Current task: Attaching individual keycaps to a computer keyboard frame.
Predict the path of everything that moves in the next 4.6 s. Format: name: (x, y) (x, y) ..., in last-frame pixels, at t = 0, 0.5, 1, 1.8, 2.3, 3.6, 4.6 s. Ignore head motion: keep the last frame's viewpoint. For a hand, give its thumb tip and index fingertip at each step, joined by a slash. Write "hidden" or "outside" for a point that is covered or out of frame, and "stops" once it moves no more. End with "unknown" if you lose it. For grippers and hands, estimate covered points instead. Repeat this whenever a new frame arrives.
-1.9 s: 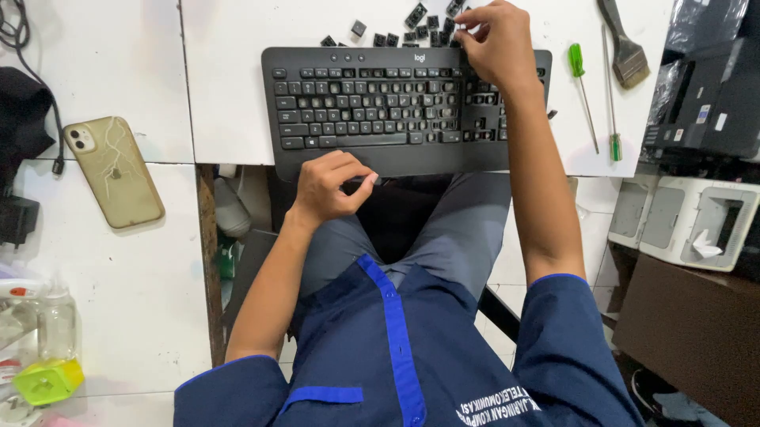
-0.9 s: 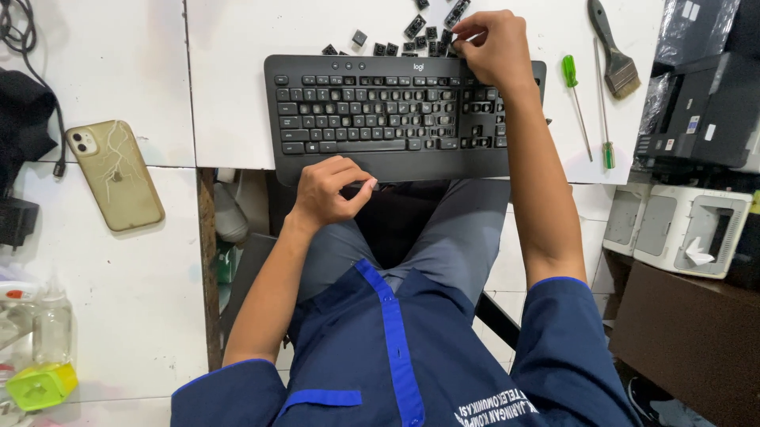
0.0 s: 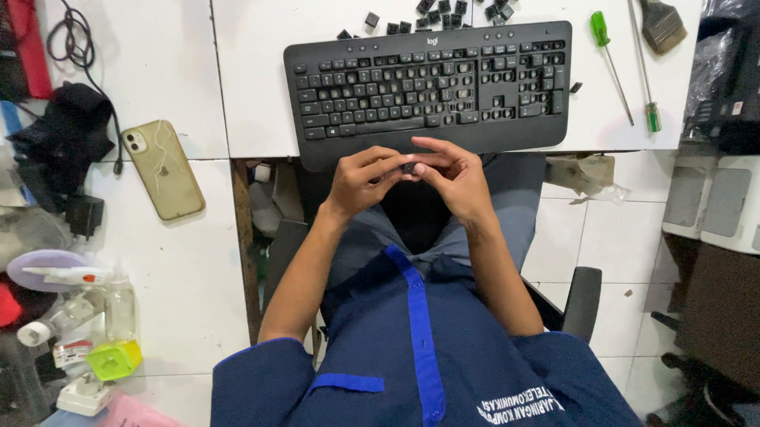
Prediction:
small black keycap: (407, 168) (403, 161) (408, 164) (408, 159) (458, 11) hidden hidden
wide black keycap: (425, 5) (425, 5) (425, 5) (425, 5) (425, 5) (426, 5) (430, 111)
left hand: (409, 166)/(414, 154) (405, 166)/(407, 153) (410, 167)/(412, 159) (408, 160)/(411, 153) (401, 159)/(404, 147) (400, 154)/(407, 145) (395, 149)/(399, 137)
right hand: (414, 168)/(415, 141) (401, 174)/(406, 150) (407, 174)/(408, 153) (403, 168)/(407, 148) (450, 17)/outside (423, 7)/outside (420, 116)/(423, 101)

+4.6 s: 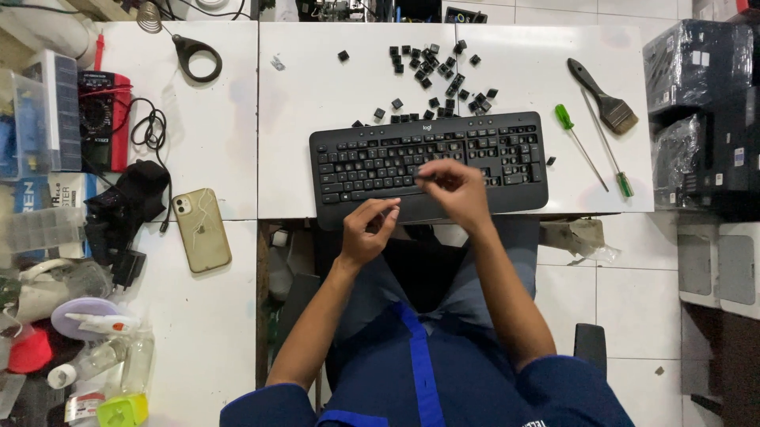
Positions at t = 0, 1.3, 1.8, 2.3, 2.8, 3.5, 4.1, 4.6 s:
wide black keycap: (424, 179) (410, 217) (407, 216) (408, 216) (408, 213) (461, 174) stops
right hand: (417, 184)/(419, 172) (411, 220)/(411, 207) (412, 220)/(413, 205) (409, 222)/(412, 206) (407, 221)/(405, 202) (460, 177)/(455, 166) stops

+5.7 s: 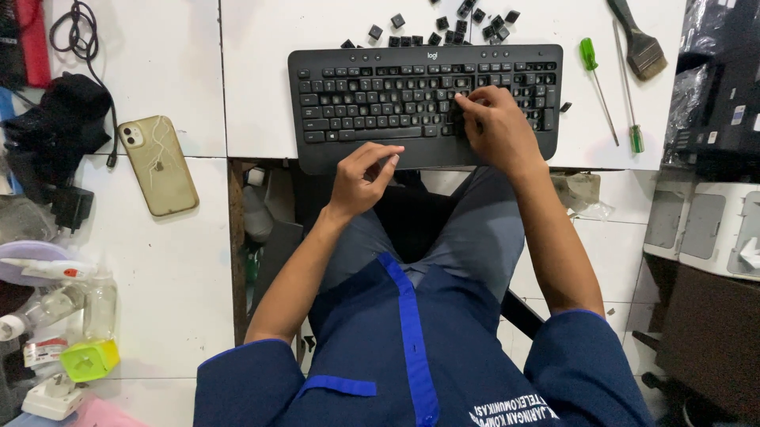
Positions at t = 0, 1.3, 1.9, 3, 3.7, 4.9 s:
wide black keycap: (461, 104) (458, 117) (457, 117) (458, 118) (465, 105) (464, 82)
right hand: (467, 116)/(456, 98) (464, 124)/(460, 111) (461, 124)/(460, 115) (459, 127)/(454, 115) (468, 105)/(462, 102) (471, 84)/(460, 79)

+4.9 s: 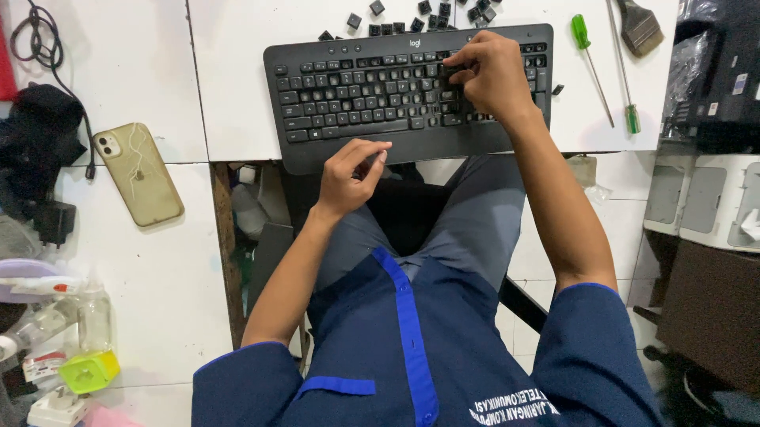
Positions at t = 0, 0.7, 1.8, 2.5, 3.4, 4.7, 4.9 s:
right hand: (459, 71)/(447, 66) (455, 71)/(447, 66) (458, 71)/(449, 67) (449, 63)/(448, 61) (452, 100)/(444, 75) outside outside

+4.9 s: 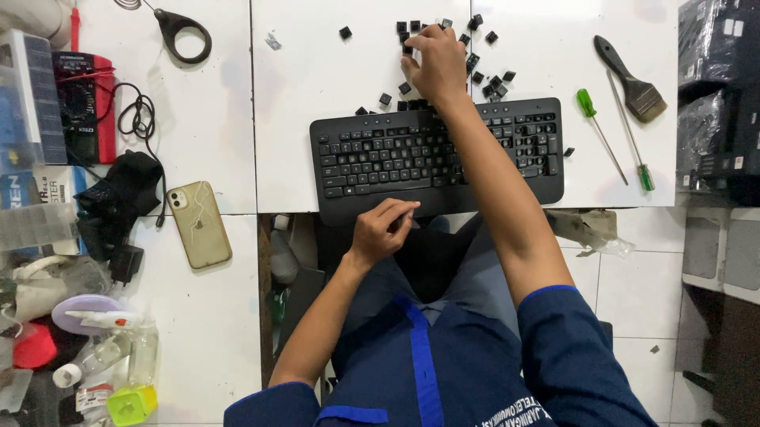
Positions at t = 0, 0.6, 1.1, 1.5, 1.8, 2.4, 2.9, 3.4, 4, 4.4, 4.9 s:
small black keycap: (407, 50) (441, 67) (489, 86) (457, 151) (414, 214) (416, 223) (417, 226) (412, 225) (414, 223) stops
left hand: (410, 214)/(416, 203) (409, 213)/(416, 203) (409, 214)/(416, 203) (408, 209)/(416, 201) (410, 208)/(409, 196) (406, 209)/(411, 197) (409, 207)/(412, 196) (410, 210)/(407, 189) (411, 212)/(413, 197) stops
right hand: (403, 59)/(406, 42) (437, 54)/(436, 53) (483, 68)/(472, 61) (455, 131)/(441, 125) (415, 201)/(410, 192) (415, 207)/(414, 202) (410, 213)/(415, 202) (411, 215)/(407, 202) (415, 216)/(412, 205) stops

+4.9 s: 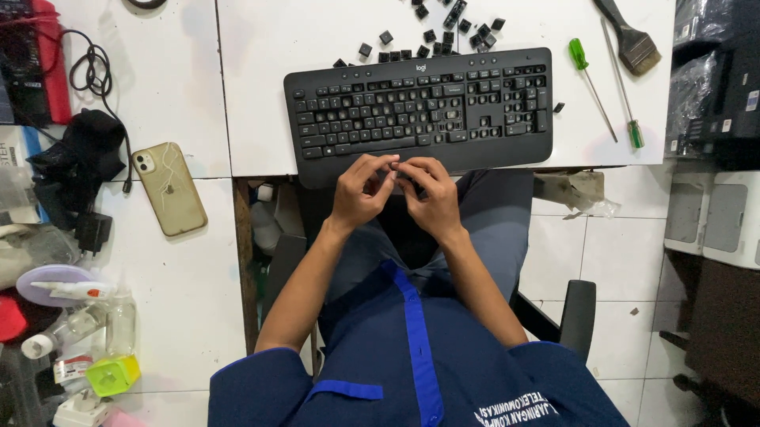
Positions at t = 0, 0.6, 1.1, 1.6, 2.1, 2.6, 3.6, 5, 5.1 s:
small black keycap: (394, 167) (392, 165) (401, 144) (400, 100) (391, 99) (398, 95) hidden hidden hidden
small black keycap: hidden hidden hidden hidden hidden hidden hidden outside (448, 0)
right hand: (399, 178)/(396, 166) (396, 177)/(394, 162) (401, 152)/(403, 137) (400, 107)/(397, 90) (394, 109)/(388, 90) (396, 102)/(395, 87) (404, 97)/(393, 96) outside (442, 15)/outside

